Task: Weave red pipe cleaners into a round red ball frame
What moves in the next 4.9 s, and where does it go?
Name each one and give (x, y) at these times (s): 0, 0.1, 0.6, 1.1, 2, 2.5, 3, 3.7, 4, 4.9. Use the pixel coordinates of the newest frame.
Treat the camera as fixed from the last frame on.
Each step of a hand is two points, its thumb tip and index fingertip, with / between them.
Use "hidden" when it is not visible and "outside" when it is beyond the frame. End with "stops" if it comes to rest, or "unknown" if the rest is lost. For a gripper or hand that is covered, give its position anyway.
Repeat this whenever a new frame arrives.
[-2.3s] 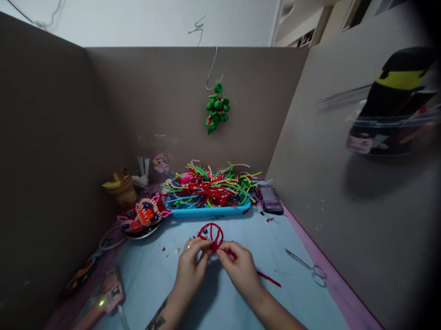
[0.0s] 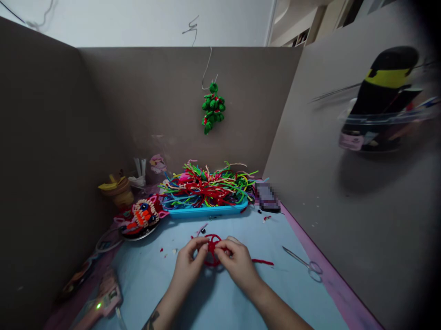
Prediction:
red pipe cleaner ball frame: (212, 249) (213, 247) (215, 241) (212, 242) (193, 236) (211, 249) (218, 255) (216, 247) (218, 248) (210, 247)
left hand: (207, 245)/(209, 243) (204, 244)/(206, 242) (208, 248)/(207, 237) (213, 252)/(209, 234) (192, 234)/(183, 229) (210, 246)/(204, 238) (214, 252)/(210, 239) (213, 252)/(210, 238) (214, 257)/(215, 242) (207, 244)/(202, 238)
right hand: (218, 249)/(214, 254) (220, 246)/(217, 252) (220, 248)/(216, 252) (218, 250)/(214, 255) (234, 238)/(225, 238) (228, 238)/(228, 240) (223, 246)/(223, 250) (225, 236)/(231, 244) (221, 242)/(232, 251) (225, 239)/(228, 232)

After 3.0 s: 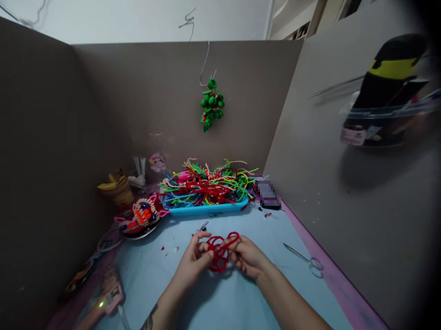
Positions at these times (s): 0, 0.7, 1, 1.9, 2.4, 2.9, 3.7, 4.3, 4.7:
red pipe cleaner ball frame: (218, 253) (217, 245) (218, 246) (211, 245) (218, 251) (217, 251) (211, 247) (214, 247) (216, 250)
left hand: (214, 250)/(210, 237) (213, 250)/(211, 236) (215, 254)/(216, 240) (207, 242)/(202, 236) (213, 250)/(210, 244) (211, 250)/(209, 243) (208, 242)/(204, 237) (211, 246)/(206, 239) (212, 246)/(207, 239)
right hand: (224, 244)/(223, 247) (226, 234)/(231, 241) (222, 239)/(232, 248) (226, 237)/(229, 229) (229, 234)/(228, 237) (223, 240)/(225, 245) (222, 244)/(220, 234) (223, 240)/(224, 242) (220, 242)/(223, 245)

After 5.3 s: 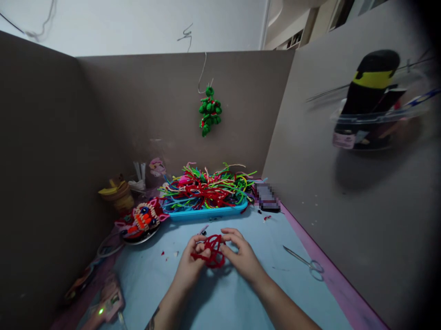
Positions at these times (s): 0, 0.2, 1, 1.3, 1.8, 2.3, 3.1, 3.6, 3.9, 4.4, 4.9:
red pipe cleaner ball frame: (214, 252) (216, 253) (216, 254) (214, 254) (213, 253) (216, 252) (204, 243) (208, 249) (213, 253) (213, 247) (211, 247)
left hand: (212, 248)/(207, 242) (214, 251)/(208, 244) (214, 251)/(208, 243) (213, 251)/(208, 243) (213, 249)/(208, 245) (215, 253)/(208, 246) (206, 244)/(198, 240) (208, 245)/(201, 242) (210, 247)/(206, 243) (213, 250)/(208, 246) (212, 252)/(208, 246)
right hand: (221, 246)/(219, 244) (223, 245)/(222, 245) (228, 245)/(223, 246) (227, 250)/(220, 255) (222, 250)/(216, 252) (220, 254)/(213, 257) (214, 270)/(212, 276) (220, 254)/(214, 250) (221, 253)/(212, 246) (218, 251)/(217, 254) (217, 250)/(218, 253)

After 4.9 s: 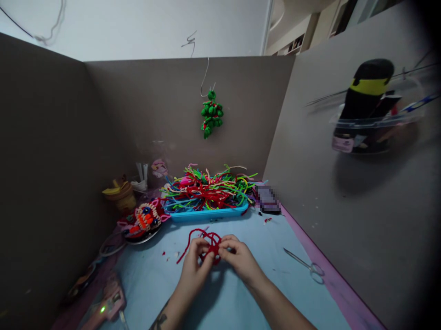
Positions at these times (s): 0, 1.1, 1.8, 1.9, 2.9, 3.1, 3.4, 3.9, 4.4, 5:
red pipe cleaner ball frame: (212, 247) (217, 245) (210, 243) (212, 246) (210, 241) (210, 240) (209, 240) (208, 238) (209, 238) (214, 250)
right hand: (217, 251)/(218, 254) (224, 242)/(222, 247) (219, 249)/(216, 246) (216, 249)/(215, 246) (216, 253)/(216, 254) (218, 253)/(216, 255) (214, 257)/(211, 259) (211, 257)/(206, 257) (213, 254)/(210, 255) (218, 244)/(221, 247)

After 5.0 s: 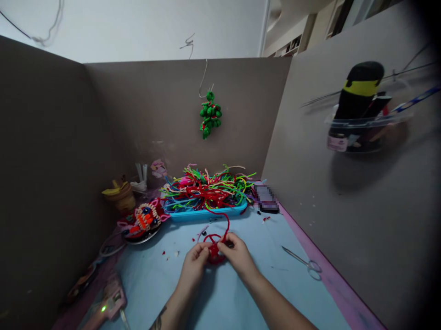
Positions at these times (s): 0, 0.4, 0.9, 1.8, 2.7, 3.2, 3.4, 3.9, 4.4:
red pipe cleaner ball frame: (214, 249) (212, 247) (223, 263) (227, 260) (213, 247) (216, 244) (216, 245) (215, 243) (216, 247)
left hand: (214, 248)/(212, 248) (216, 251)/(208, 246) (219, 259)/(215, 254) (220, 264)/(218, 252) (214, 252)/(208, 242) (216, 255)/(212, 245) (216, 254)/(211, 245) (213, 250)/(207, 243) (216, 254)/(210, 246)
right hand: (218, 243)/(220, 246) (219, 241)/(223, 245) (237, 230)/(234, 225) (238, 231)/(236, 233) (235, 233)/(238, 233) (225, 241)/(230, 241) (221, 246)/(227, 245) (228, 239)/(229, 232) (228, 239)/(225, 237)

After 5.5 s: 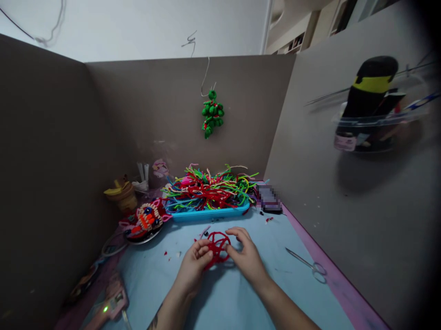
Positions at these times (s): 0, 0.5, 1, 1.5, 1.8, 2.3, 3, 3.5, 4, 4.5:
red pipe cleaner ball frame: (218, 247) (219, 250) (218, 251) (212, 247) (215, 248) (216, 249) (216, 248) (217, 248) (207, 242) (207, 244)
left hand: (216, 252)/(210, 245) (217, 256)/(212, 247) (216, 254)/(210, 246) (214, 252)/(208, 245) (216, 254)/(210, 247) (220, 255)/(212, 249) (217, 253)/(210, 247) (217, 253)/(210, 246) (208, 244)/(202, 243) (210, 246)/(202, 245)
right hand: (228, 245)/(225, 236) (229, 247)/(225, 249) (227, 250)/(221, 251) (221, 255)/(215, 249) (224, 247)/(220, 249) (225, 247)/(220, 251) (222, 251)/(216, 253) (222, 248)/(219, 253) (214, 262)/(212, 268) (238, 239)/(236, 234)

